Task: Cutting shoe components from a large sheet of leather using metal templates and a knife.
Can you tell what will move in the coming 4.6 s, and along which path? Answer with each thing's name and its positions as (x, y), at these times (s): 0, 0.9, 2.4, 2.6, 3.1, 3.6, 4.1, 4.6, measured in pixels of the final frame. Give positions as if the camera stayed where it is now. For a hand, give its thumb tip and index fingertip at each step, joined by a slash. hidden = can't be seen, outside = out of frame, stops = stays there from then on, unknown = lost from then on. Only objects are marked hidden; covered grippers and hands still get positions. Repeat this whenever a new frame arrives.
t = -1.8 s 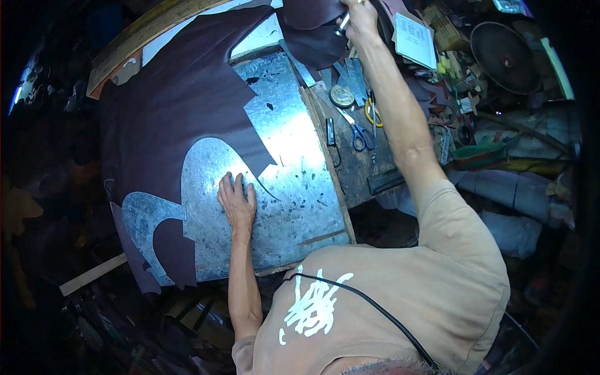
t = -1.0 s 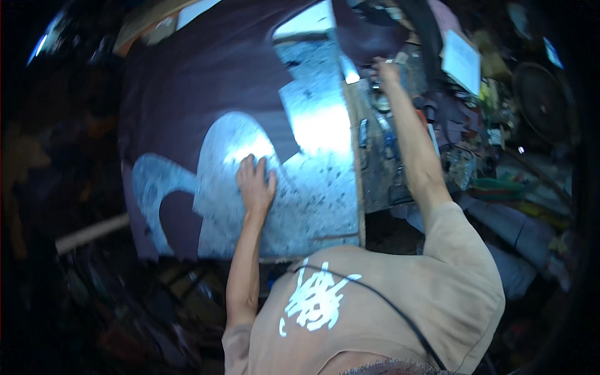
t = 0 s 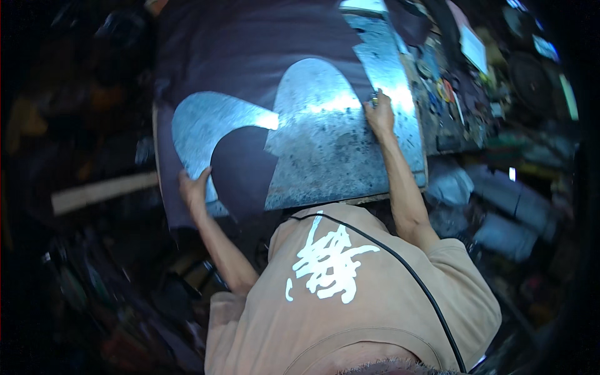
U-shaped metal template: (201, 116) (323, 91) stops
large dark brown leather sheet: (248, 52) (222, 61) (233, 90) (245, 70) (253, 60) (259, 54) (252, 63) (261, 53)
metal-handled knife: (375, 99) (390, 103) (400, 127) (397, 92) (386, 20) outside (402, 77) (410, 48)
left hand: (208, 168)/(183, 170) (226, 76)/(206, 70) (171, 210)/(159, 210) (255, 145)/(241, 134) (326, 121)/(308, 101) unknown
right hand: (366, 103)/(381, 89) (380, 99)/(385, 97) (392, 123)/(392, 125) (390, 78)/(387, 76) (383, 22)/(383, 11) outside (391, 62)/(391, 61) (414, 29)/(408, 31)

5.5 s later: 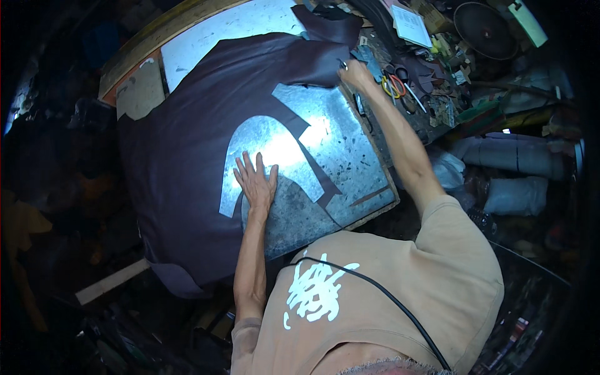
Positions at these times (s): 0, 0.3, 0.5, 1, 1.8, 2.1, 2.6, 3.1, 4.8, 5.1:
U-shaped metal template: (263, 141) (264, 140) (264, 140) (264, 140) (263, 138) (267, 138) (308, 145) (311, 146) (218, 222) (196, 229)
large dark brown leather sheet: (192, 141) (192, 145) (191, 149) (191, 169) (197, 147) (194, 166) (219, 142) (222, 147) (193, 179) (206, 198)
metal-handled knife: (345, 67) (330, 153) (328, 182) (335, 183) (325, 172) (340, 175) (364, 182) (351, 145) (308, 139) (316, 181)
left hand: (276, 168)/(258, 154) (197, 194)/(182, 190) (225, 219)/(205, 208) (198, 213)/(180, 205) (144, 217)/(143, 220) (149, 212)/(148, 209) (189, 221)/(170, 217) (176, 232)/(161, 231) (194, 292)/(196, 284) (169, 295)/(172, 287)
right hand: (342, 71)/(346, 69) (320, 159)/(328, 147) (317, 191)/(328, 166) (321, 184)/(331, 165) (318, 180)/(329, 161) (324, 179)/(336, 164) (355, 188)/(363, 178) (340, 154)/(351, 137) (292, 127)/(297, 123) (300, 157)/(300, 164)

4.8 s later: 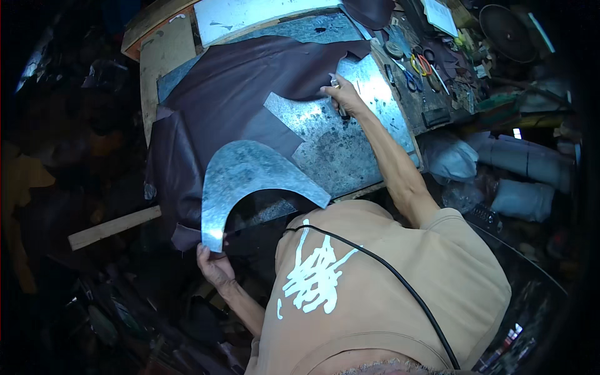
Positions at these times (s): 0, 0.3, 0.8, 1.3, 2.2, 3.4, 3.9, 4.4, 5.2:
U-shaped metal template: (244, 166) (221, 168) (294, 86) (299, 86) (303, 82) (308, 83) (313, 66) (335, 53) (359, 30)
large dark brown leather sheet: (230, 108) (245, 123) (245, 123) (245, 123) (236, 123) (229, 131) (228, 138) (264, 103) (274, 126)
metal-handled knife: (338, 98) (344, 138) (343, 74) (348, 106) (358, 110) (323, 42) (322, 23) (326, 21) (400, 18)
left hand: (205, 247)/(208, 238) (176, 247)/(181, 238) (191, 76)/(191, 80) (290, 14)/outside (204, 141)/(185, 134) (211, 226)/(186, 232) (200, 202)/(197, 202) (275, 155)/(264, 144) (280, 83)/(261, 71)
right hand: (324, 84)/(328, 83) (330, 113)/(329, 121) (320, 81)/(326, 39) (341, 83)/(343, 81) (349, 88)/(356, 83) (319, 49)/(322, 45) (320, 27)/(323, 24) (322, 25)/(325, 15) outside

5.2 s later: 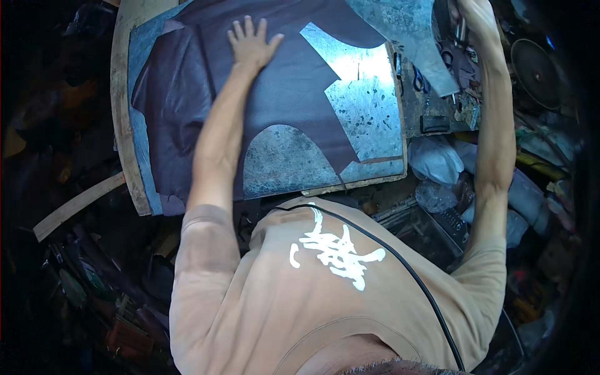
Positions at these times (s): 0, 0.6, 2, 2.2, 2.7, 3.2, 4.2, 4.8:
U-shaped metal template: (405, 17) (313, 37) (280, 80) (280, 80) (273, 80) (268, 82) (269, 82) (272, 78)
large dark brown leather sheet: (262, 89) (226, 88) (197, 161) stops
metal-handled knife: (460, 28) (403, 68) (353, 145) (352, 144) (351, 144) (355, 140) (356, 141) (384, 164)
left hand: (284, 40)/(267, 21) (195, 98)/(177, 82) (246, 165)/(236, 152) (241, 167)/(233, 156) (241, 168)/(234, 159) (245, 163)/(234, 153) (244, 168)/(238, 162) (241, 168)/(234, 162)
right hand: outside (446, 26)/(437, 29) (342, 150)/(350, 129) (342, 150)/(345, 127) (341, 152)/(345, 123) (340, 146)/(347, 116) (340, 146)/(346, 118) (375, 137)/(368, 138)

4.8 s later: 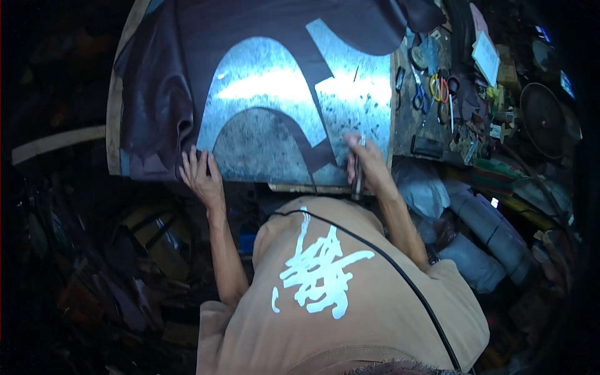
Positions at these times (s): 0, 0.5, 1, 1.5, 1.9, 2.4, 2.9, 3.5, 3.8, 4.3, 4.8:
U-shaped metal template: (258, 72) (257, 74) (253, 70) (248, 61) (246, 60) (246, 63) (254, 72) (255, 71) (258, 72) (260, 71) (254, 72)
metal-handled knife: (359, 169) (346, 187) (269, 113) (247, 104) (245, 105) (254, 102) (290, 108) (301, 119) (314, 138) (326, 156) (328, 144)
left hand: (210, 156)/(205, 149) (210, 160)/(205, 153) (231, 100)/(233, 90) (233, 103)/(235, 90) (234, 104)/(234, 90) (232, 107)/(241, 96) (231, 107)/(241, 98) (287, 121)/(281, 104) (288, 120)/(282, 103) (289, 118)/(282, 100) (309, 132)/(288, 94)
right hand: (351, 139)/(345, 140) (340, 183)/(335, 170) (274, 115)/(259, 108) (252, 106)/(241, 103) (251, 106)/(242, 101) (260, 99)/(252, 96) (292, 108)/(289, 103) (305, 120)/(302, 114) (318, 141)/(317, 135) (326, 161)/(329, 151) (336, 148)/(328, 138)

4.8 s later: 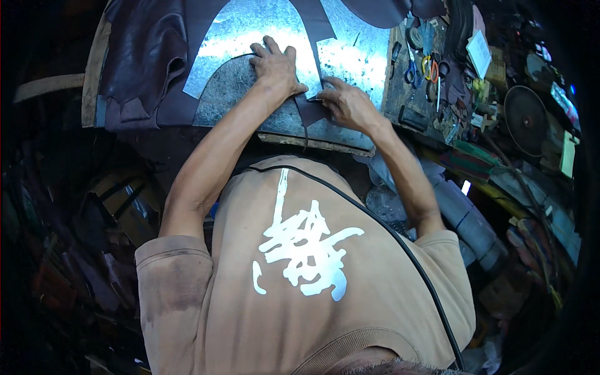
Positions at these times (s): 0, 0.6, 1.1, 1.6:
metal-handled knife: (321, 99) (328, 92) (341, 108) (353, 175)
narrow leather offcut strip: hidden (313, 108) (313, 108) (337, 156)
left hand: (302, 87)/(285, 49) (299, 95)/(284, 52) (300, 80)/(287, 44) (304, 74)/(286, 37)
right hand: (329, 104)/(322, 94) (339, 87)/(331, 85) (328, 112)/(342, 98) (344, 174)/(350, 172)

